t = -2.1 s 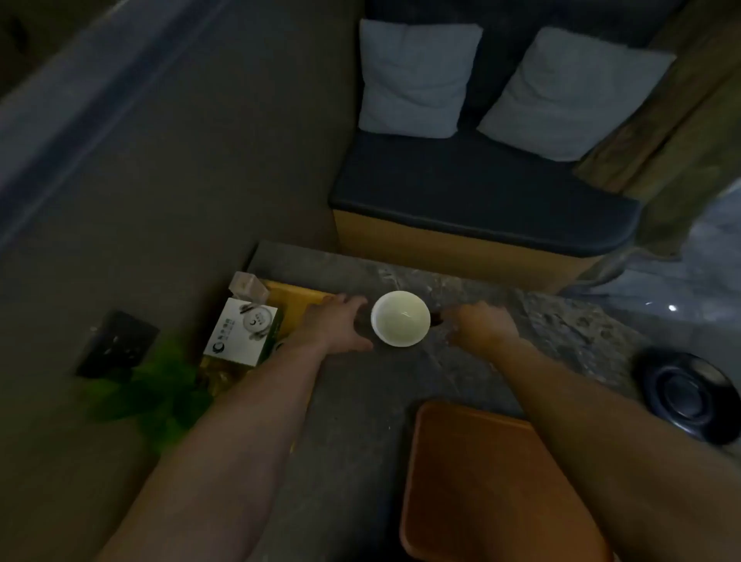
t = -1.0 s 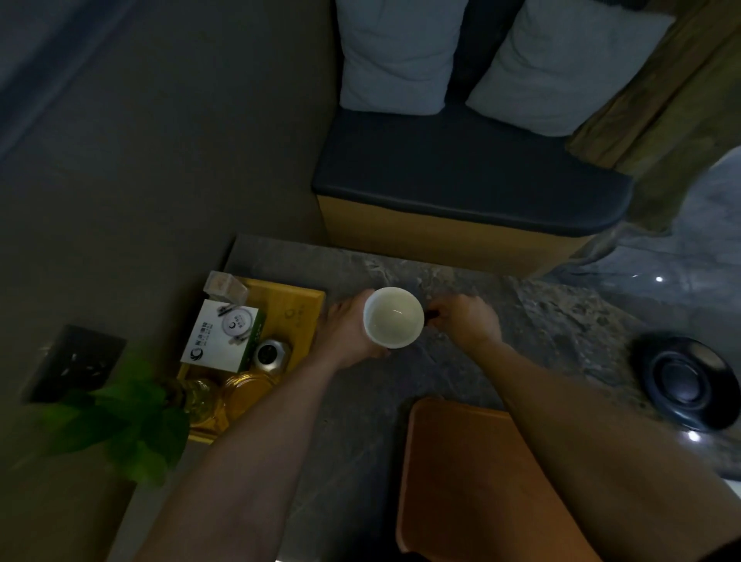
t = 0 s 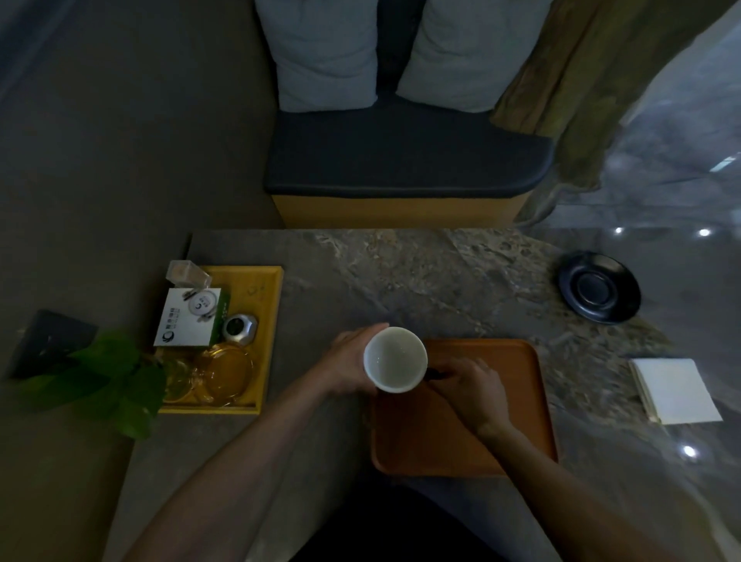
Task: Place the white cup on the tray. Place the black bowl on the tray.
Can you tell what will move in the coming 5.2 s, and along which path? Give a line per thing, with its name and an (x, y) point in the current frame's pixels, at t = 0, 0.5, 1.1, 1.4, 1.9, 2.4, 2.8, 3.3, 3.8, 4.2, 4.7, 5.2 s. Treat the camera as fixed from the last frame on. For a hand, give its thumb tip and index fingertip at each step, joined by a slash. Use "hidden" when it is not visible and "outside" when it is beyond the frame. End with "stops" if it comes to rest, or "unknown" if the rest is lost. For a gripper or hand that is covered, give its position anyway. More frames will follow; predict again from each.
left hand: (389, 389)/(383, 322) (388, 384)/(391, 323) (376, 404)/(355, 366) (393, 441)/(378, 410) (516, 494)/(498, 449) (598, 479)/(581, 447) (582, 412)/(564, 382) (548, 344)/(526, 314) (579, 317)/(552, 267) (598, 317)/(558, 261) (600, 318)/(560, 258) (603, 325)/(561, 263)
right hand: (429, 380)/(426, 369) (428, 388)/(428, 377) (441, 421)/(446, 399) (479, 443)/(482, 425) (686, 528)/(675, 507) outside outside (685, 361)/(674, 348) (641, 317)/(646, 270) (624, 325)/(636, 266) (625, 325)/(633, 266) (629, 331)/(636, 268)

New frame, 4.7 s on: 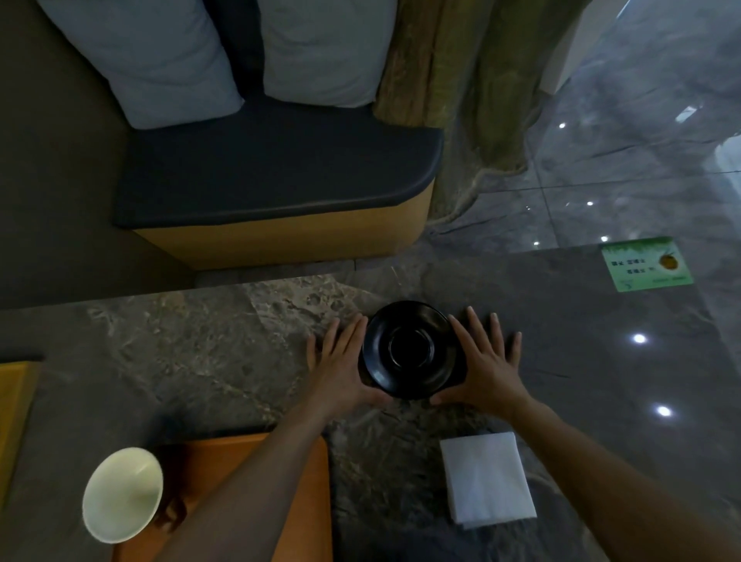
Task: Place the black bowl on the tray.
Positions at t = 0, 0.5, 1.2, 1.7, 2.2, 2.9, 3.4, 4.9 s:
shallow black bowl: (410, 349) (408, 357) (388, 477) (331, 549) outside (264, 548) (257, 541) (261, 546)
left hand: (397, 397)/(364, 315) (397, 407)/(361, 323) (386, 559)/(318, 433) outside/(269, 506) outside/(202, 537) outside/(213, 502) outside/(205, 505) outside
right hand: (430, 401)/(452, 316) (430, 411)/(449, 322) (426, 542)/(433, 411) outside/(373, 470) outside/(309, 516) outside/(317, 483) outside/(318, 487) outside

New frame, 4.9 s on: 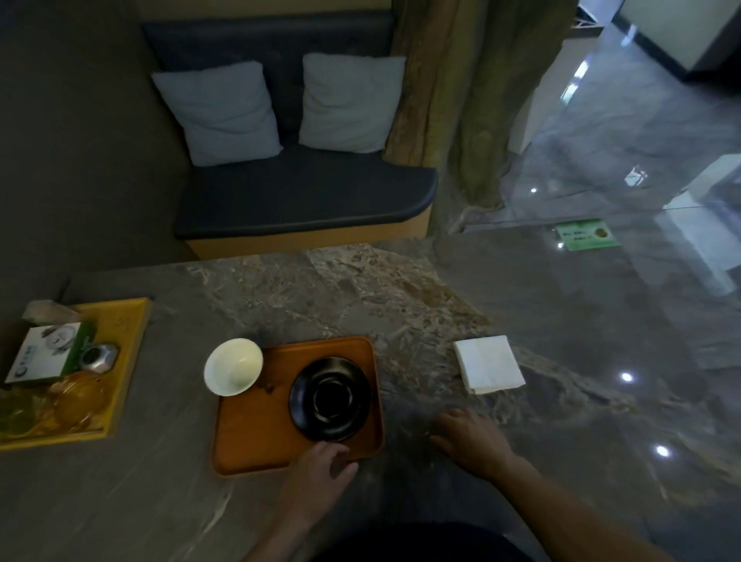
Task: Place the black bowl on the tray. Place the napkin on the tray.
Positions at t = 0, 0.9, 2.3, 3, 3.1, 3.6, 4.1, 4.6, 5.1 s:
folded white napkin: (489, 364) (489, 364) (485, 377) (477, 393) (470, 395) (407, 412) (321, 425) (258, 439) (237, 441)
left hand: (349, 464)/(342, 450) (453, 376)/(435, 355) (467, 372)/(458, 357) (461, 384)/(443, 367) (454, 385)/(436, 368) (384, 403)/(367, 385) (292, 423)/(284, 401) (227, 440)/(219, 415) (212, 443)/(204, 421)
right hand: (424, 436)/(426, 426) (516, 371)/(513, 339) (509, 371)/(505, 358) (499, 375)/(495, 368) (493, 374)/(489, 367) (419, 414)/(420, 376) (341, 426)/(341, 387) (276, 439)/(283, 402) (252, 442)/(264, 404)

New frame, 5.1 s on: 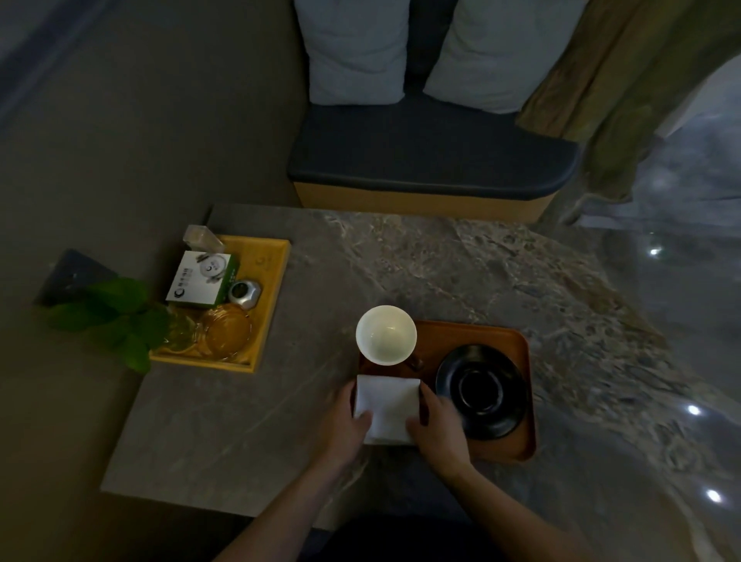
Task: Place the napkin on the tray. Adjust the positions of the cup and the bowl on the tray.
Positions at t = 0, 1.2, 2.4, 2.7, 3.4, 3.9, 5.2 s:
left hand: (370, 406)/(356, 380) (381, 432)/(367, 400) (313, 420)/(315, 382) (319, 378)/(327, 340) (368, 361)/(379, 299) (376, 367)/(378, 306) (384, 368)/(382, 307)
right hand: (408, 415)/(419, 379) (417, 434)/(412, 417) (442, 419)/(443, 396) (417, 380)/(425, 353) (391, 364)/(410, 329) (400, 356)/(411, 321) (438, 345)/(430, 328)

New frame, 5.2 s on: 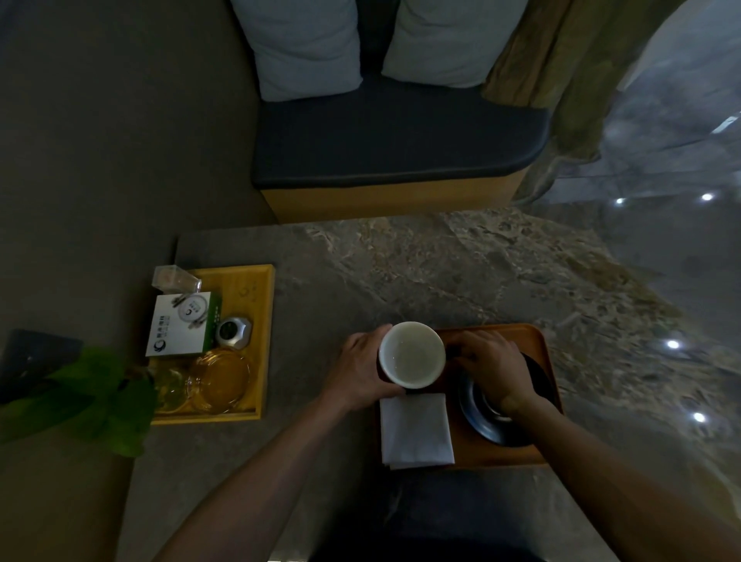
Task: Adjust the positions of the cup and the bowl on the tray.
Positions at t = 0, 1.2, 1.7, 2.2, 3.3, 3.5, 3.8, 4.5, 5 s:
left hand: (403, 393)/(388, 324) (403, 388)/(386, 320) (403, 387)/(386, 320) (404, 387)/(387, 320) (434, 427)/(418, 404) (467, 439)/(448, 408) (487, 444)/(461, 402) (485, 442)/(452, 382) (484, 433)/(451, 377)
right hand: (456, 358)/(444, 341) (455, 351)/(445, 338) (456, 351)/(445, 338) (455, 351)/(445, 338) (540, 412)/(538, 376) (562, 425)/(557, 378) (564, 432)/(560, 374) (540, 442)/(553, 371) (535, 441)/(549, 372)

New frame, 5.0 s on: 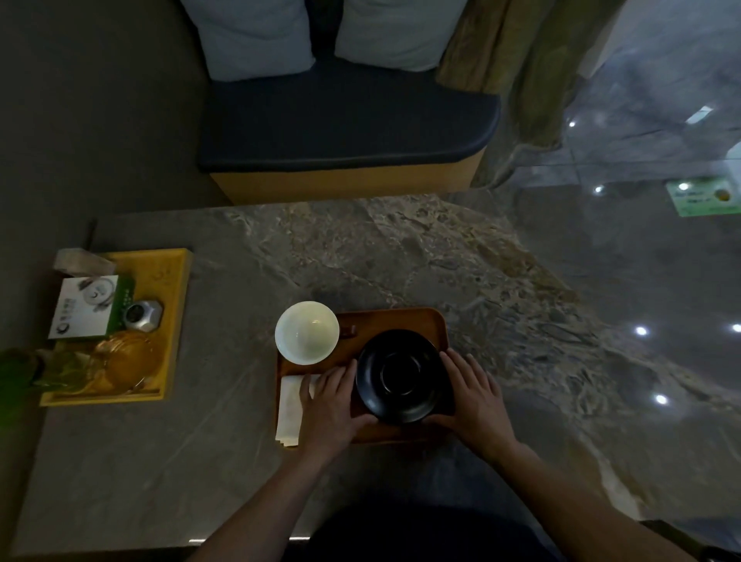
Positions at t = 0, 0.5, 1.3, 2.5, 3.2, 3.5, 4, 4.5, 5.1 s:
left hand: (376, 411)/(352, 358) (375, 406)/(351, 355) (372, 406)/(349, 353) (371, 405)/(347, 353) (367, 408)/(340, 360) (347, 425)/(313, 382) (294, 457)/(272, 416) (265, 449)/(264, 413) (293, 440)/(291, 407)
right hand: (420, 418)/(443, 354) (420, 417)/(444, 353) (418, 416)/(440, 351) (418, 416)/(440, 352) (423, 411)/(446, 349) (440, 410)/(455, 358) (425, 420)/(430, 384) (351, 454)/(353, 416) (340, 450)/(330, 410)

